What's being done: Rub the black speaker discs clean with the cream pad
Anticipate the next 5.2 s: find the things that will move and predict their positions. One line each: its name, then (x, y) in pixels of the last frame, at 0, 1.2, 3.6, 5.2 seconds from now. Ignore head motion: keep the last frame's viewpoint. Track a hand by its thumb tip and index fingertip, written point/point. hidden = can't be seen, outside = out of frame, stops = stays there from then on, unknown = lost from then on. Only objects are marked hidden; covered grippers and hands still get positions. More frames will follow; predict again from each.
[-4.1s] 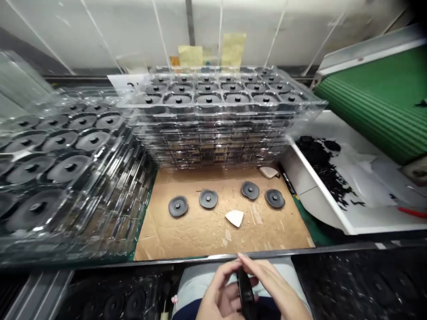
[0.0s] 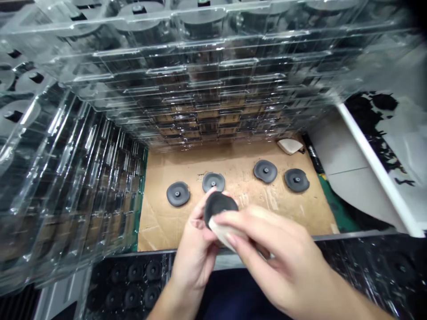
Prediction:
black speaker disc: (221, 213) (216, 222) (231, 243) (240, 289)
cream wedge-shaped pad: (223, 232) (229, 250) (235, 199) hidden
left hand: (228, 221)/(219, 191) (222, 227)/(206, 192) (222, 240)/(236, 216) (240, 314)/(233, 247)
right hand: (225, 228)/(206, 219) (253, 248)/(232, 234) (243, 208)/(227, 203) (264, 289)/(228, 280)

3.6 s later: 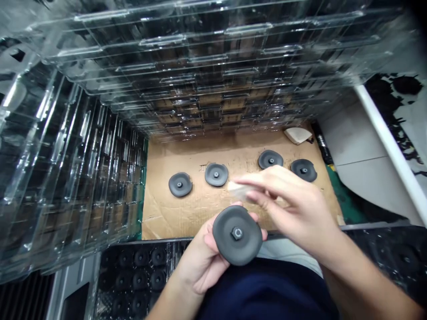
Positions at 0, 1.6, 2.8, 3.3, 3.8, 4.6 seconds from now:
black speaker disc: (237, 235) (247, 281) (242, 262) (228, 259) (231, 253) (231, 246)
cream wedge-shaped pad: (242, 190) hidden (269, 276) (251, 229) (249, 247) (277, 229)
left hand: (228, 232)/(242, 207) (248, 306)/(239, 238) (242, 283)/(237, 225) (205, 275)/(225, 224) (227, 264)/(231, 216) (238, 265)/(218, 212)
right hand: (250, 199)/(232, 194) (275, 283)/(236, 272) (279, 282)/(249, 268) (254, 225)/(242, 215) (260, 252)/(234, 242) (280, 222)/(268, 209)

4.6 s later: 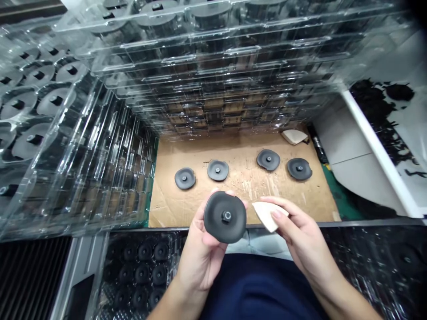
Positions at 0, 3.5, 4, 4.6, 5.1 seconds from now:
black speaker disc: (225, 217) (222, 215) (229, 230) (230, 243) (226, 234)
cream wedge-shaped pad: (269, 215) (207, 232) (248, 244) (245, 187) (255, 206)
left hand: (229, 229)/(216, 193) (219, 227)/(216, 196) (236, 247)/(226, 204) (215, 243)/(236, 215) (223, 243)/(226, 206)
right hand: (271, 208)/(262, 199) (231, 248)/(208, 232) (258, 247)/(236, 243) (251, 191)/(236, 188) (254, 206)/(243, 198)

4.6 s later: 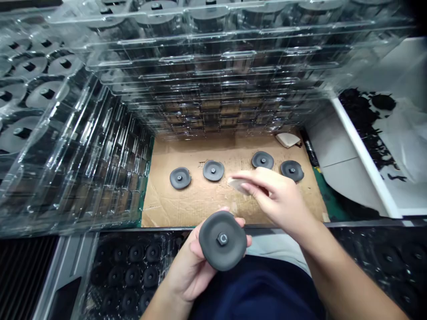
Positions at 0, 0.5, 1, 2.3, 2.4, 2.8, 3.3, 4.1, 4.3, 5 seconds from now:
black speaker disc: (223, 240) (219, 231) (217, 215) (207, 232) (206, 238) (211, 233) (201, 222) (213, 221) (214, 227) (221, 229)
cream wedge-shaped pad: (239, 186) (247, 205) (205, 215) (234, 224) (240, 234) (239, 218) (247, 228) (197, 223) (209, 243) (215, 256)
left hand: (208, 240)/(230, 213) (215, 240)/(220, 204) (220, 230)/(220, 203) (191, 243)/(205, 206) (190, 249)/(204, 209) (193, 251)/(205, 206) (189, 230)/(198, 197) (222, 240)/(217, 202) (221, 239)/(216, 203) (229, 235)/(234, 214)
right hand: (245, 189)/(230, 186) (247, 205)/(237, 196) (220, 230)/(201, 217) (246, 238)/(231, 226) (241, 238)/(224, 230) (242, 234)/(225, 228) (258, 213)/(239, 230) (213, 234)/(190, 222) (219, 247)/(196, 241) (231, 249)/(204, 253)

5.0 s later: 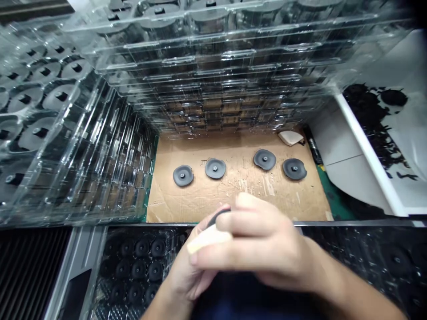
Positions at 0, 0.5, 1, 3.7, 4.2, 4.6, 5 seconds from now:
black speaker disc: (220, 222) (222, 240) (218, 238) hidden hidden hidden hidden
cream wedge-shaped pad: (209, 240) (236, 195) (231, 196) stops
black speaker disc: hidden hidden hidden outside (420, 143) (275, 264) (232, 224)
left hand: (227, 228)/(234, 209) (207, 243)/(230, 214) (212, 258)/(204, 201) unknown
right hand: (227, 238)/(202, 243) (234, 193)/(224, 190) (248, 217)/(235, 217) unknown

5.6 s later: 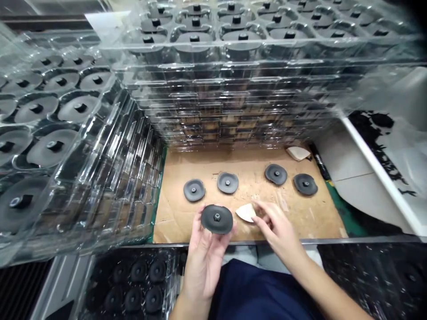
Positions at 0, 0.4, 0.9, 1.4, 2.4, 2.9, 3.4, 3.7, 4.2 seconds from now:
cream wedge-shaped pad: (246, 212) (242, 218) (233, 223) (288, 232) (355, 295) (288, 237) (265, 217) (276, 214) (291, 279)
black speaker disc: (217, 219) (215, 216) (240, 229) (255, 240) (319, 289) outside (294, 279) (279, 265) (280, 256)
left hand: (209, 227)/(204, 208) (208, 223)/(205, 201) (232, 237)/(224, 205) (252, 247)/(245, 214) (334, 315)/(294, 242) outside/(322, 280) (278, 283)/(285, 247) (266, 269)/(269, 239) (284, 279)/(264, 229)
right hand: (252, 221)/(246, 211) (242, 221)/(234, 215) (260, 229)/(244, 223) (287, 234)/(276, 223) (356, 305)/(333, 293) (351, 302)/(313, 295) (268, 227)/(260, 212) (274, 221)/(264, 209) (312, 286)/(290, 264)

